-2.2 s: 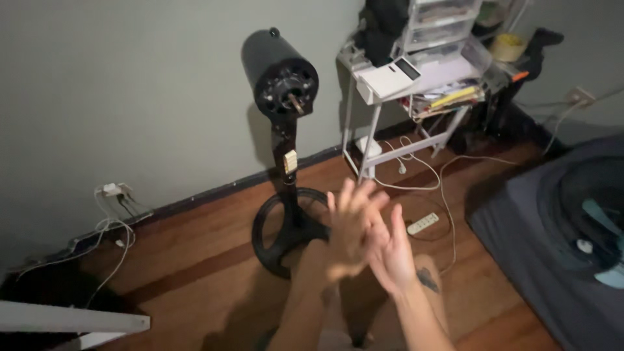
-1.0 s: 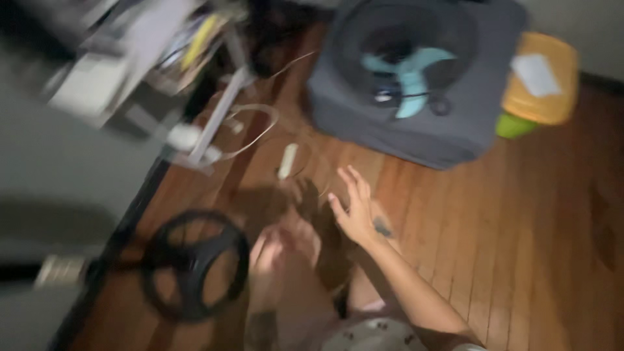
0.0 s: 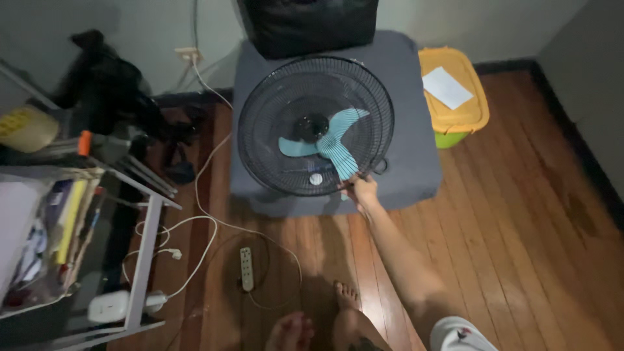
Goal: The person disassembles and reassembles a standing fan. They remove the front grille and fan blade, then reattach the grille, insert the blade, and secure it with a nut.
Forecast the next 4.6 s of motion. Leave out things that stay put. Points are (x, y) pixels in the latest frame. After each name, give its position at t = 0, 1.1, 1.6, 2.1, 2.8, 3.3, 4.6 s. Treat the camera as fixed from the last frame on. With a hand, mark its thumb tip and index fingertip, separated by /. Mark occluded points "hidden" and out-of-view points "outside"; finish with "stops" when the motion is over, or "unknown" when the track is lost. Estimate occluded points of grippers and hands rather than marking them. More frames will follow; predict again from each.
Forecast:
black wire rear fan grille: (315, 125) outside outside outside outside outside outside
left hand: (296, 316)/(298, 317) outside outside outside outside outside unknown
right hand: (351, 177)/(351, 173) outside outside outside outside outside outside

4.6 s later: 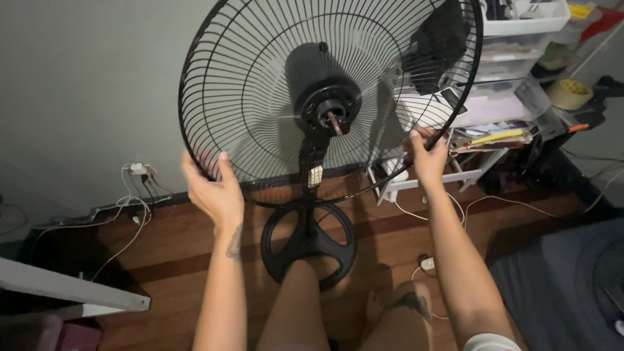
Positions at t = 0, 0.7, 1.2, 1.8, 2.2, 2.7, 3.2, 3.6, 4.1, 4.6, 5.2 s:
black wire rear fan grille: (329, 107) (328, 102) (332, 101) (331, 105) (331, 105) (331, 105) (331, 105) (331, 105) (331, 105) (331, 105) (324, 80)
black plastic locking ring: hidden hidden hidden hidden outside outside outside outside (514, 209) (351, 114) (325, 84)
left hand: (223, 153)/(187, 146) (325, 131)/(315, 90) (327, 132)/(316, 90) (346, 149)/(337, 115) (536, 285)/(555, 271) outside outside outside (524, 228)/(532, 178) (336, 148)/(317, 108) (311, 112)/(304, 60)
right hand: (414, 133)/(418, 131) (414, 132)/(420, 138) (412, 134)/(447, 129) (400, 148)/(442, 127) (513, 236)/(554, 224) outside outside outside (525, 225)/(490, 199) (343, 140)/(360, 106) (313, 108)/(341, 74)

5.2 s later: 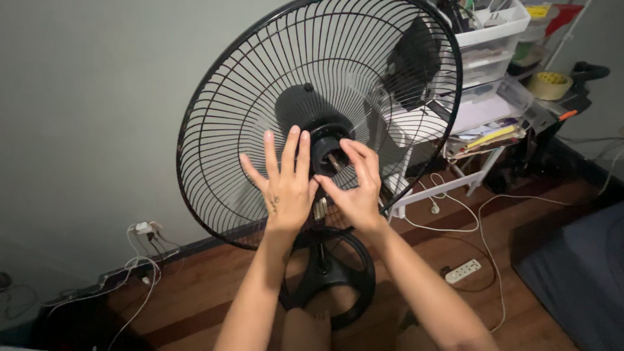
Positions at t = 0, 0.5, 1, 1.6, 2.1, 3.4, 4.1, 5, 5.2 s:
right hand: (320, 176)/(343, 143) (328, 174)/(337, 141) (316, 175)/(352, 146) (361, 186)/(358, 180) (366, 186)/(361, 169) (339, 169)/(322, 141) (312, 159)/(346, 149) (330, 171)/(338, 136) (321, 170)/(346, 142)

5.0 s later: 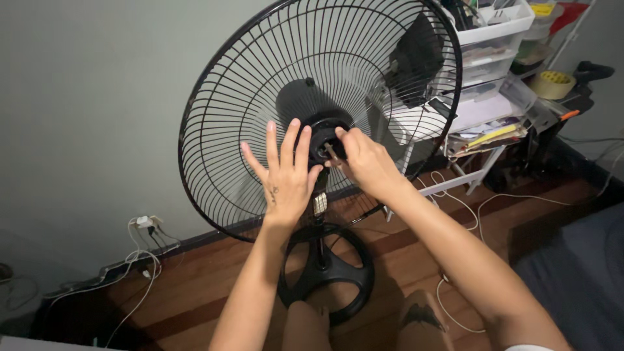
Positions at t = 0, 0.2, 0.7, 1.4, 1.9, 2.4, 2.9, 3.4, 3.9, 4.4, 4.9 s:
left hand: (320, 170)/(306, 129) (318, 169)/(307, 129) (312, 167)/(306, 130) (310, 154)/(311, 142) (313, 164)/(327, 135) (321, 169)/(329, 139) (324, 156)/(333, 133) (317, 156)/(341, 125) (318, 165)/(319, 139) (316, 168)/(322, 139) (320, 160)/(329, 139)
right hand: (330, 164)/(339, 130) (321, 163)/(346, 136) (314, 139)/(330, 159) (332, 167)/(346, 144) (313, 164)/(346, 159) (327, 188)/(356, 149) (326, 167)/(345, 139) (310, 164)/(347, 150) (315, 166)/(346, 150) (340, 173)/(354, 142) (323, 169)/(354, 151)

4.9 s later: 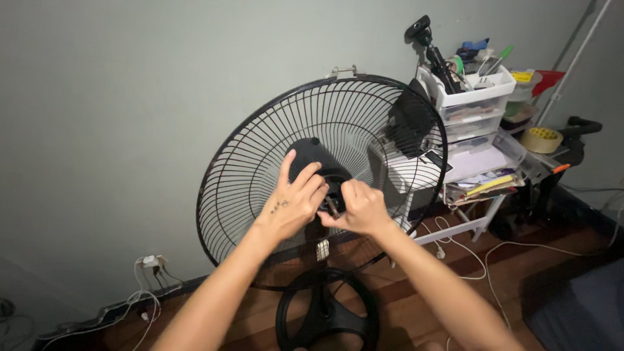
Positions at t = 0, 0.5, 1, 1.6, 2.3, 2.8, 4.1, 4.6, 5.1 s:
black wire rear fan grille: (323, 183) (322, 181) (323, 168) (324, 199) (320, 195) (323, 180) stops
left hand: (317, 203)/(324, 184) (322, 194)/(324, 186) (323, 216)/(313, 185) (326, 210)/(313, 197) (325, 203)/(314, 190) (327, 201)/(321, 177) (325, 212)/(308, 187) (326, 204)/(308, 188) (325, 207)/(312, 185)
right hand: (320, 211)/(348, 195) (315, 213)/(345, 197) (313, 195)/(348, 182) (316, 201)/(346, 208) (314, 196)/(342, 205) (319, 185)/(342, 193) (331, 183)/(341, 210) (335, 175)/(338, 203) (342, 181)/(341, 203)

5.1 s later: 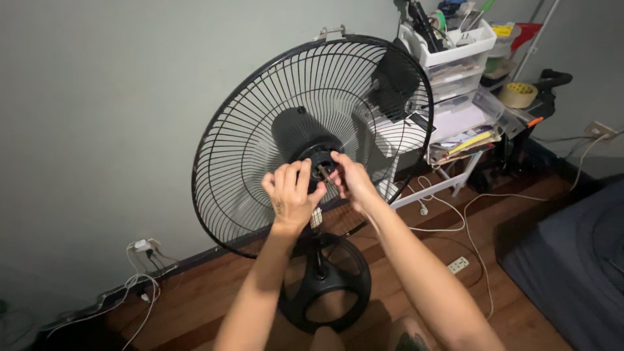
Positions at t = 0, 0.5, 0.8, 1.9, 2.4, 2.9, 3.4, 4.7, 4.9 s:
black plastic locking ring: (322, 167) (322, 169) (322, 167) hidden hidden hidden hidden (316, 180) (316, 180)
light blue three-wing fan blade: outside outside outside outside outside outside (550, 261) (461, 270) (459, 263)
left hand: (321, 181)/(307, 160) (321, 185)/(311, 160) (319, 187)/(312, 160) outside/(613, 317) (574, 325)/(571, 311) (581, 321)/(579, 313) outside/(621, 216) (426, 305)/(427, 285) (422, 296)/(425, 282)
right hand: (335, 153)/(335, 175) (338, 157)/(336, 177) (339, 158)/(336, 178) outside/(607, 308) outside outside outside (429, 293)/(456, 264) (433, 291)/(500, 275)

